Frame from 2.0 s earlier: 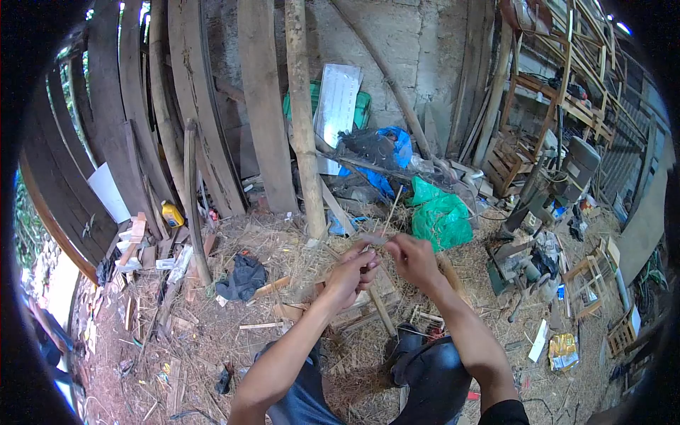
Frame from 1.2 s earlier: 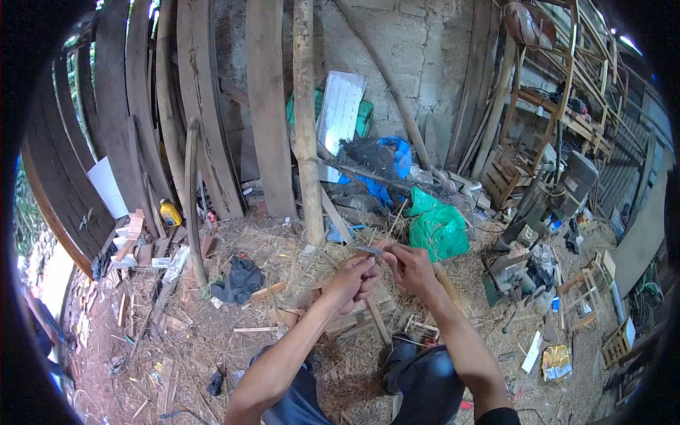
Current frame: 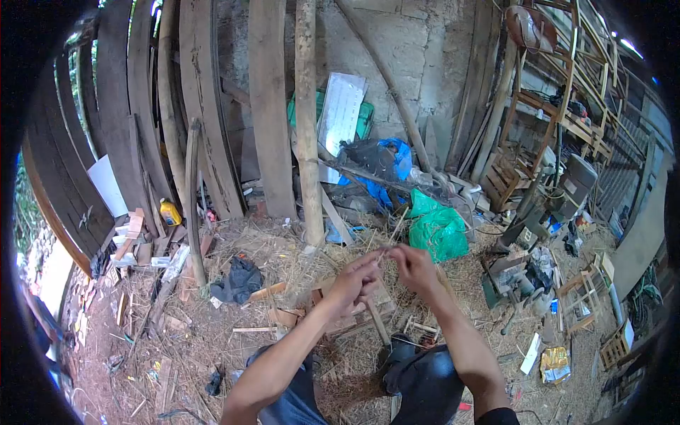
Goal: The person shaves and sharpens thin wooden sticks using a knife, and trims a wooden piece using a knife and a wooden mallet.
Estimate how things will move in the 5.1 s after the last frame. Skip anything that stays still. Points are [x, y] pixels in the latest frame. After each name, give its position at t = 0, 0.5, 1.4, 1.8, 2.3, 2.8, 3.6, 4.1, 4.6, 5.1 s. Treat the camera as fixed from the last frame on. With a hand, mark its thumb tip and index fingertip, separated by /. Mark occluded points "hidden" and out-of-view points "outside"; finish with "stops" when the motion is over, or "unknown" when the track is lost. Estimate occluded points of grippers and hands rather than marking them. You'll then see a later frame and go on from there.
knife with a dark handle: [393, 249] [396, 242] [378, 252] [385, 246] [433, 239] [403, 243] [423, 250] [398, 251] [390, 258] [397, 258]
left hand: [375, 264]/[381, 252] [375, 259]/[382, 245] [371, 262]/[378, 247] [374, 258]/[383, 247] [383, 270]/[393, 255] [381, 267]/[389, 252] [367, 260]/[375, 257] [373, 261]/[373, 260] [363, 261]/[363, 259] [375, 261]/[376, 258]
right hand: [397, 248]/[397, 248] [397, 244]/[399, 245] [384, 256]/[388, 257] [390, 249]/[396, 251] [435, 236]/[432, 240] [405, 239]/[404, 242] [423, 233]/[415, 225] [397, 247]/[392, 245] [392, 255]/[384, 249] [396, 251]/[390, 249]

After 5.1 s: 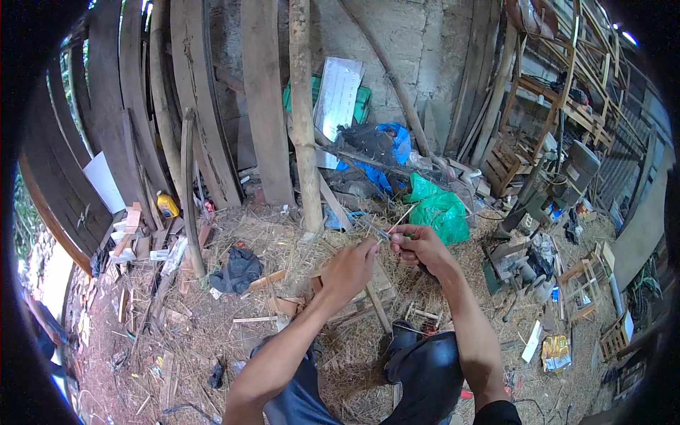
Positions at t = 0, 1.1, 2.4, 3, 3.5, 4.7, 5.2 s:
knife with a dark handle: [397, 243] [411, 251] [422, 251] [405, 257] [411, 248] [447, 241] [391, 250]
thin wooden stick: [393, 226] [388, 234] [398, 253] [389, 243] [386, 226] [394, 242] [390, 225]
left hand: [375, 247]/[375, 244] [370, 254]/[369, 248] [380, 268]/[381, 261] [370, 257]/[368, 250] [359, 247]/[360, 249] [368, 259]/[368, 260] [365, 248]/[365, 245]
right hand: [396, 237]/[390, 234] [407, 229]/[399, 230] [415, 234]/[413, 240] [398, 233]/[398, 244] [402, 225]/[396, 223] [446, 213]/[441, 221] [385, 233]/[379, 234]

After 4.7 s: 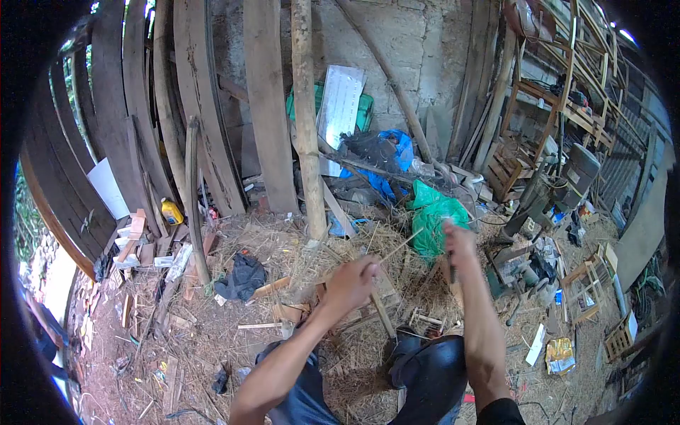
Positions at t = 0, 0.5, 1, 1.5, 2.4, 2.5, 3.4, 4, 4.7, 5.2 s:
knife with a dark handle: [449, 246] [395, 257] [412, 258] [430, 251] [404, 255] [432, 249] [402, 264] [395, 264] [409, 259] [416, 253]
thin wooden stick: [397, 249] [393, 232] [396, 238] [393, 241] [395, 237] [393, 241] [394, 235] [399, 238] [397, 243] [396, 250]
left hand: [373, 265]/[372, 266] [369, 255]/[369, 252] [374, 259]/[371, 256] [370, 261]/[367, 258] [372, 259]/[371, 257] [367, 262]/[367, 261] [368, 259]/[369, 255] [372, 261]/[372, 262] [376, 264]/[374, 262] [377, 268]/[375, 268]
right hand: [448, 219]/[444, 228] [389, 240]/[383, 241] [405, 235]/[401, 241] [424, 222]/[422, 235] [398, 237]/[395, 246] [428, 224]/[423, 230] [394, 240]/[384, 243] [387, 248]/[386, 252] [398, 242]/[400, 249] [410, 236]/[412, 247]

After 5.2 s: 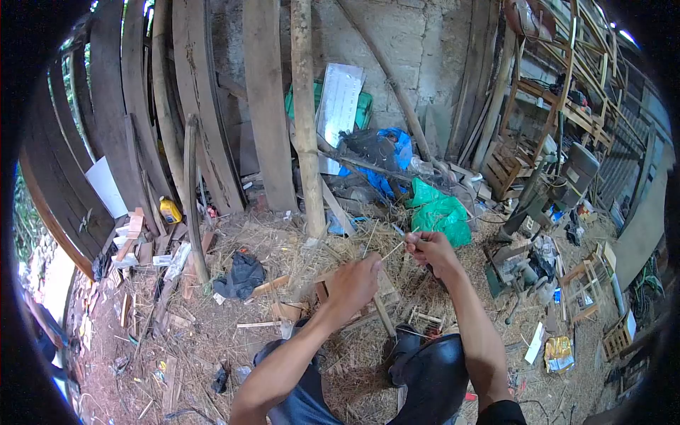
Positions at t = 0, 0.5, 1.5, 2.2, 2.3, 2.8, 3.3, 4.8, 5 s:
knife with a dark handle: [416, 251] [408, 257] [439, 253] [421, 229] [418, 234] [414, 241] [404, 246] [425, 241] [402, 252]
thin wooden stick: [396, 248] [390, 230] [403, 250] [372, 242] [369, 243] [387, 235] [392, 238] [388, 235] [385, 235]
left hand: [377, 266]/[375, 266] [368, 253]/[367, 256] [380, 266]/[379, 277] [356, 249]/[358, 253] [352, 253]/[352, 255] [373, 249]/[376, 246] [374, 251]/[377, 252] [368, 255]/[368, 253] [368, 250]/[367, 246]
right hand: [411, 234]/[413, 245] [404, 230]/[398, 229] [434, 229]/[431, 236] [407, 209]/[404, 217] [403, 216]/[401, 224] [408, 221]/[396, 220] [396, 228]/[392, 231] [423, 211]/[416, 211] [391, 230]/[384, 228]

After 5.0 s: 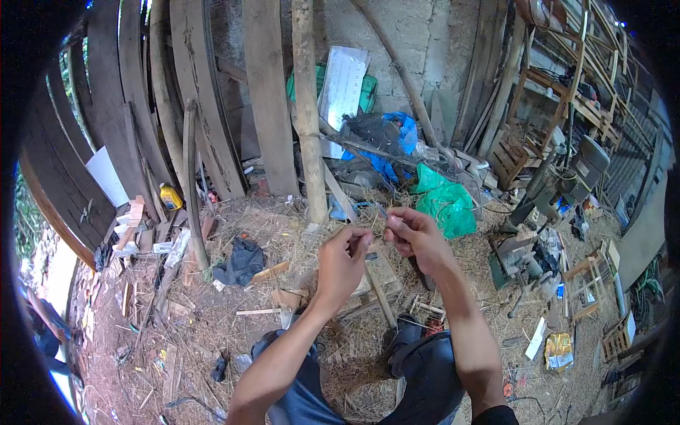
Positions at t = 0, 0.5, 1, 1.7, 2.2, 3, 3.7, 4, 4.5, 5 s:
knife with a dark handle: [404, 242] [438, 222] [404, 238] [409, 238] [437, 227] [417, 233] [440, 230] [425, 235] [377, 242] [434, 217]
thin wooden stick: [387, 223] [397, 220] [387, 229] [383, 229] [389, 223] [391, 220] [394, 223] [360, 199] [332, 196] [375, 225]
left hand: [367, 240]/[366, 235] [371, 242]/[371, 239] [371, 239]/[369, 236] [370, 236]/[367, 231] [368, 242]/[367, 238] [372, 239]/[370, 235] [367, 245]/[367, 244] [355, 231]/[356, 229] [348, 219]/[349, 220] [366, 260]/[368, 257]
right hand: [393, 218]/[385, 216] [439, 192]/[431, 191] [394, 213]/[387, 216] [402, 216]/[394, 210] [435, 199]/[430, 195] [415, 202]/[407, 201] [436, 198]/[432, 205] [406, 220]/[409, 216] [363, 249]/[368, 247] [421, 210]/[423, 199]

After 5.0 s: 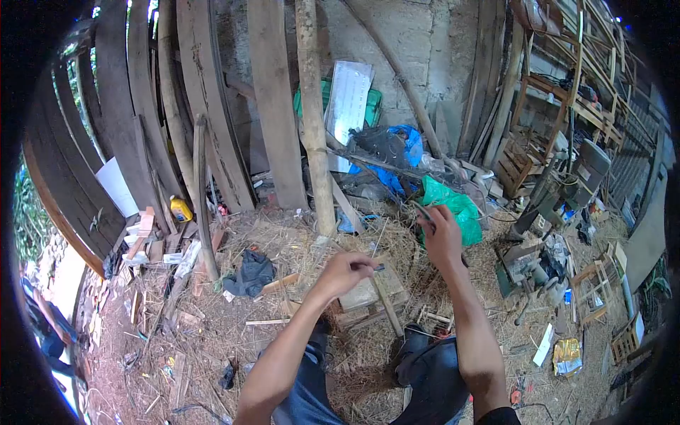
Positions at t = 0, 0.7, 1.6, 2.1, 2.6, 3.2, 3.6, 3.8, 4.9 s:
knife with a dark handle: [436, 227] [394, 247] [420, 239] [409, 237] [460, 236] [398, 242] [412, 269] [394, 261] [417, 213]
thin wooden stick: [380, 236] [396, 210] [410, 228] [400, 226] [409, 233] [371, 185] [358, 185] [358, 183] [400, 200]
left hand: [371, 269]/[373, 267] [370, 250]/[371, 246] [383, 263]/[388, 261] [378, 265]/[382, 263] [372, 273]/[376, 271] [366, 236]/[370, 233] [360, 238]/[362, 233] [361, 236]/[363, 232] [382, 253]/[383, 248]
right hand: [423, 221]/[425, 210] [388, 237]/[381, 237] [410, 230]/[407, 236] [403, 226]/[401, 233] [453, 207]/[448, 211] [386, 241]/[388, 239] [396, 251]/[397, 259] [383, 246]/[382, 255] [395, 223]/[393, 226]

